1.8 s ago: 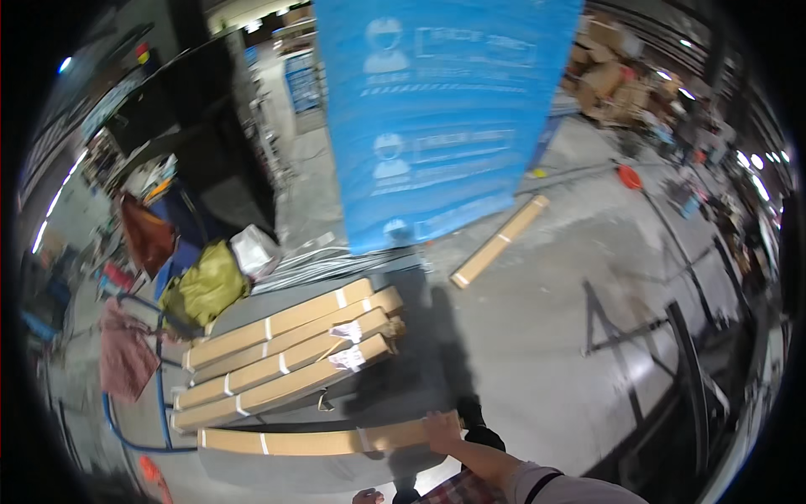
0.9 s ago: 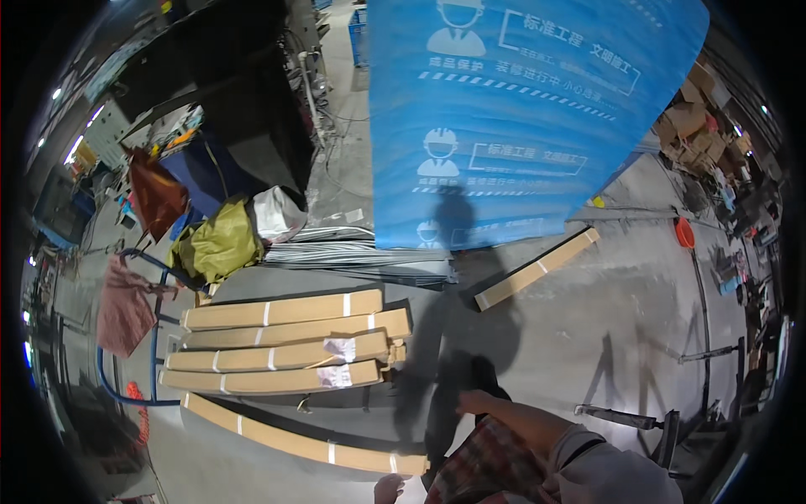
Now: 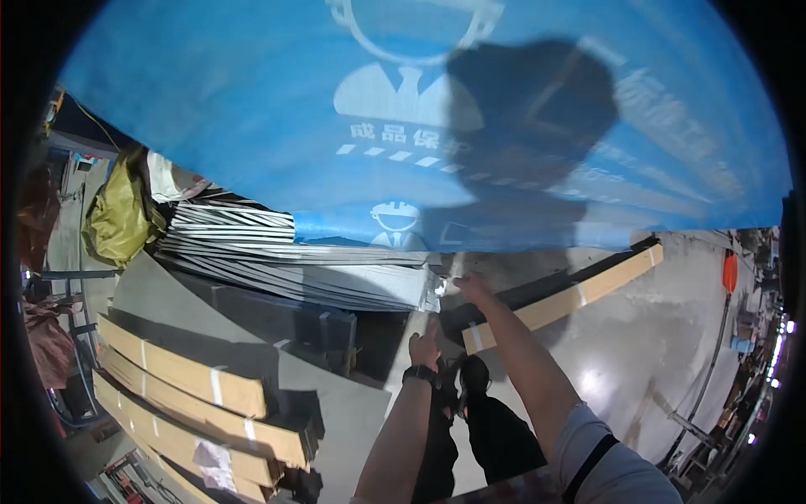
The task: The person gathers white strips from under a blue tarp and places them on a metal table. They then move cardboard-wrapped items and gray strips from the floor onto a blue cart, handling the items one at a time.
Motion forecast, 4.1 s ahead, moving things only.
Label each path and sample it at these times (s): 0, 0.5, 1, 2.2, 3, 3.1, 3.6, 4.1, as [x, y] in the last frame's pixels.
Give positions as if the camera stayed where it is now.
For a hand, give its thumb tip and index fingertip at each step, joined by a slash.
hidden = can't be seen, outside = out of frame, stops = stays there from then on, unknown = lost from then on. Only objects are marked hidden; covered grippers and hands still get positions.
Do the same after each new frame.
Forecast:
bunch of white strips: [296, 262] [322, 262] [326, 275] [249, 349] hidden hidden hidden hidden
left hand: [434, 321]/[433, 329] [408, 304]/[413, 308] [376, 323]/[385, 307] [567, 438]/[559, 406] unknown
right hand: [452, 283]/[462, 279] [429, 266]/[430, 268] [418, 318]/[433, 317] [682, 270]/[594, 320] unknown

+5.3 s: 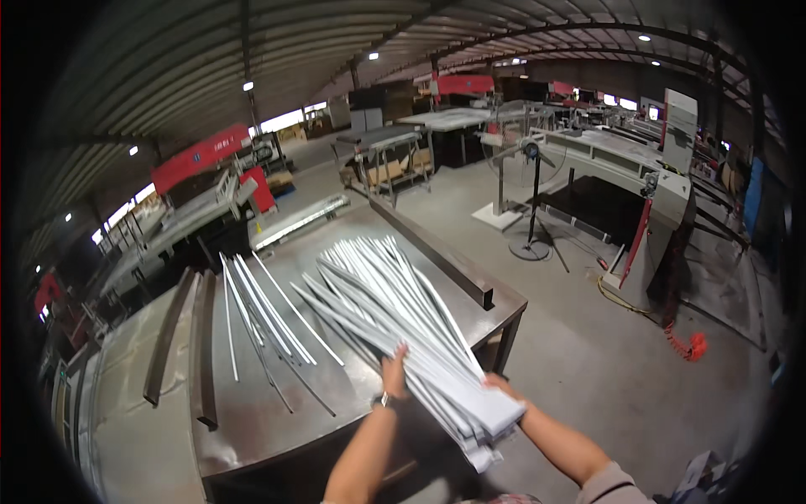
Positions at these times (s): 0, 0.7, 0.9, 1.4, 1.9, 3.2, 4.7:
bunch of white strips: [403, 328] [387, 280] [381, 277] stops
left hand: [405, 347]/[406, 348] [443, 338]/[420, 332] [420, 326]/[401, 326] outside outside outside unknown
right hand: [482, 383]/[465, 384] [456, 344]/[455, 340] [431, 332]/[442, 328] outside unknown

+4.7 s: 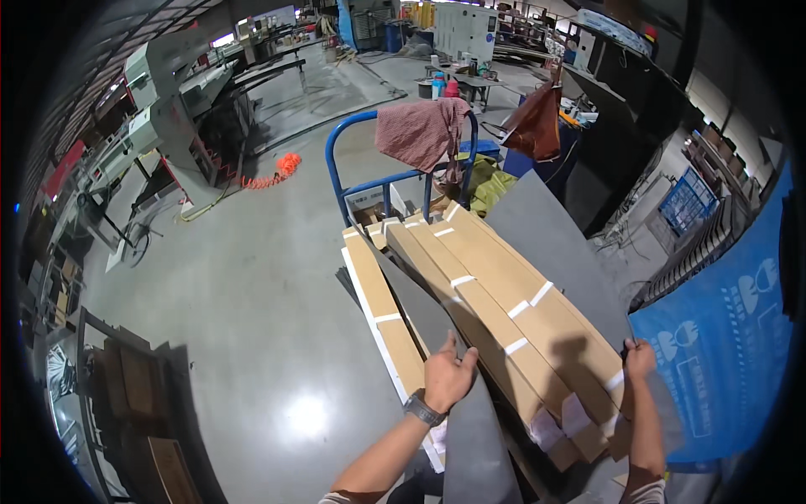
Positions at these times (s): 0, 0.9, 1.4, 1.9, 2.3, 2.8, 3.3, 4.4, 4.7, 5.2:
large gray sheet: [542, 265] [443, 352] [280, 337] [487, 410] stops
labeled cardboard-wrapped strip bundle: hidden [366, 433] [286, 379] [257, 369] stops
cardboard-wrapped strip bundle: [504, 321] [429, 381] [316, 359] [290, 361] stops
cardboard-wrapped strip bundle: [535, 290] [457, 331] [327, 337] [299, 334] stops
cardboard-wrapped gray strip bundle: hidden hidden [479, 294] [479, 294] [479, 294] [479, 294] [497, 326] [504, 350] [511, 349] [528, 373]
labeled cardboard-wrapped strip bundle: [384, 309] [384, 309] [384, 309] [384, 309] [384, 309] [384, 309] [413, 357] stops
left hand: [474, 351]/[448, 336] [253, 472]/[256, 477] [200, 370]/[198, 373] [211, 424]/[210, 412] [309, 497]/[300, 482] [436, 482]/[411, 470] [453, 445]/[432, 426] [540, 424]/[532, 415] [557, 429]/[541, 419] [542, 412]/[540, 408]
right hand: [628, 341]/[633, 348] [560, 381]/[578, 384] [335, 341]/[346, 346] [283, 406]/[290, 399] outside [474, 456]/[482, 457] [531, 419]/[549, 408] [536, 399]/[547, 375] [559, 395]/[542, 397] [573, 403]/[551, 416]

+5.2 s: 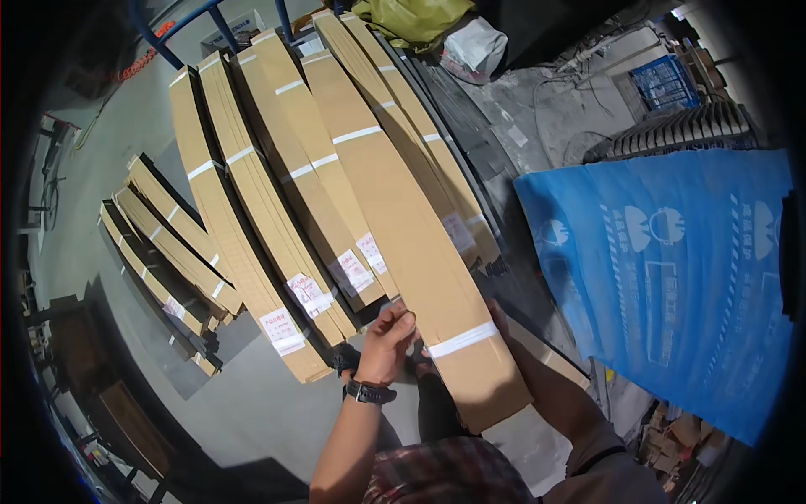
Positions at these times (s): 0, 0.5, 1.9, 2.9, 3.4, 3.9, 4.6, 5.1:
cardboard-wrapped gray strip bundle: [403, 233] [404, 230] [367, 247] [334, 257] [351, 227] [452, 179] [388, 212] [303, 182]
left hand: [410, 316]/[413, 303] [413, 316]/[409, 310] [410, 320]/[434, 312] [381, 336]/[401, 327] [374, 331]/[372, 316] [298, 319]/[254, 323] stops
right hand: [479, 295]/[443, 309] [468, 298]/[450, 295] [470, 431]/[497, 394] [436, 436]/[460, 401] [442, 357]/[449, 328] [503, 332]/[515, 307] [461, 334]/[468, 309] [364, 277]/[375, 260]

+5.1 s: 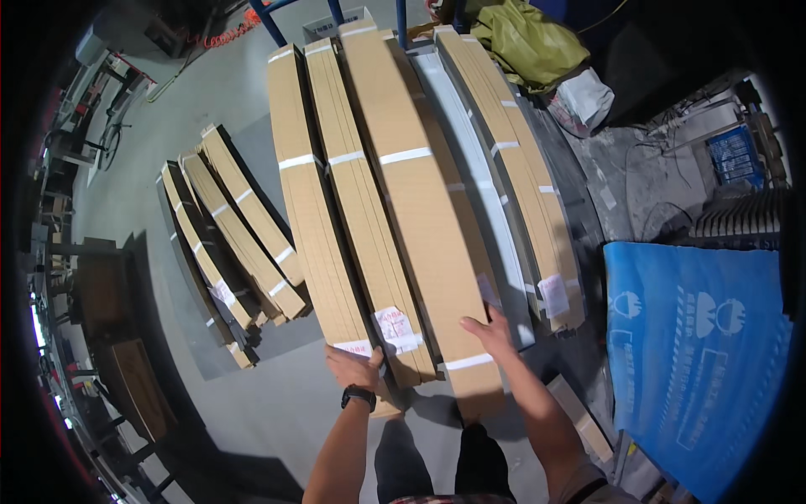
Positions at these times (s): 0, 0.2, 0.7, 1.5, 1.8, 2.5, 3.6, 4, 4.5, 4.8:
cardboard-wrapped gray strip bundle: [422, 208] [412, 202] [406, 206] stops
labeled cardboard-wrapped strip bundle: [514, 176] [514, 176] [514, 176] [514, 176] [514, 176] [536, 194] [504, 209] [484, 200] [485, 216] [485, 216]
labeled cardboard-wrapped strip bundle: [312, 220] [323, 219] [316, 224] [302, 228] [292, 218] [295, 216] [304, 218] [295, 217] [320, 211] [325, 229]
left hand: [376, 353]/[325, 344] [384, 350]/[333, 341] [378, 349]/[325, 342] [350, 338]/[299, 334] [343, 339]/[293, 333] [347, 342]/[296, 337] [361, 347]/[308, 336] [346, 345]/[301, 337] [373, 348]/[336, 342] [532, 418]/[512, 402]
right hand: [462, 323]/[473, 305] [446, 295]/[459, 285] [506, 312]/[508, 309] [484, 323]/[487, 319] [522, 322]/[543, 305] [569, 305]/[580, 270] [527, 347]/[542, 312] [494, 313]/[512, 284] [525, 376]/[530, 361] [548, 408]/[555, 401]

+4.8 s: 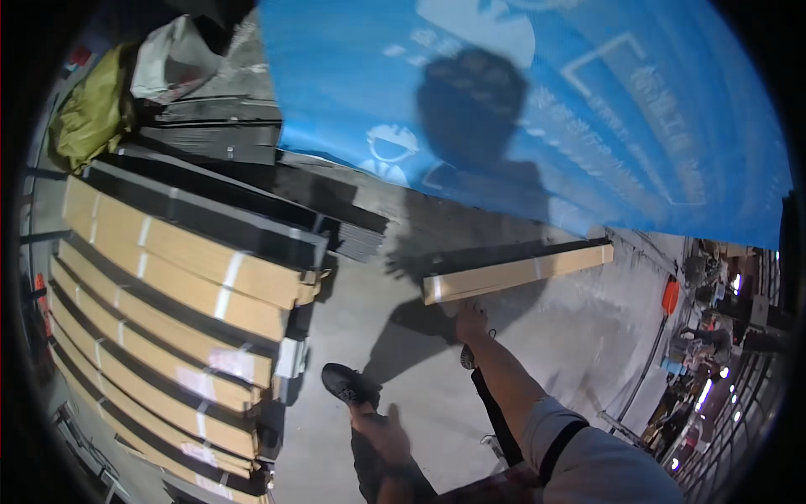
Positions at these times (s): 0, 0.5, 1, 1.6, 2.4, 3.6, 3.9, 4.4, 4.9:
cardboard-wrapped strip bundle: hidden hidden hidden [166, 443] [166, 443] [166, 443] [166, 443] [166, 443] [181, 468]
cardboard-wrapped strip bundle: hidden hidden hidden [148, 421] [148, 421] [148, 421] [148, 421] [148, 421] [156, 455]
cardboard-wrapped strip bundle: [523, 271] [525, 272] [416, 361] [208, 414] [119, 367] [129, 391] [111, 405] stops
labeled cardboard-wrapped strip bundle: [126, 409] [126, 409] [126, 409] [126, 409] [138, 433] [132, 423] stops
left hand: [393, 406]/[361, 402] [458, 373]/[437, 365] [505, 358]/[483, 343] outside/[198, 491] [270, 498]/[271, 490] [191, 453]/[188, 449] [209, 466]/[211, 455] [237, 442]/[241, 441] [216, 488]/[221, 478]
right hand: [461, 318]/[464, 302] [470, 299]/[461, 270] [448, 417]/[426, 336] [578, 373]/[546, 324] [274, 469]/[256, 429] [158, 407]/[162, 387] [164, 446]/[150, 436] [205, 412]/[198, 393] [189, 459]/[197, 445]

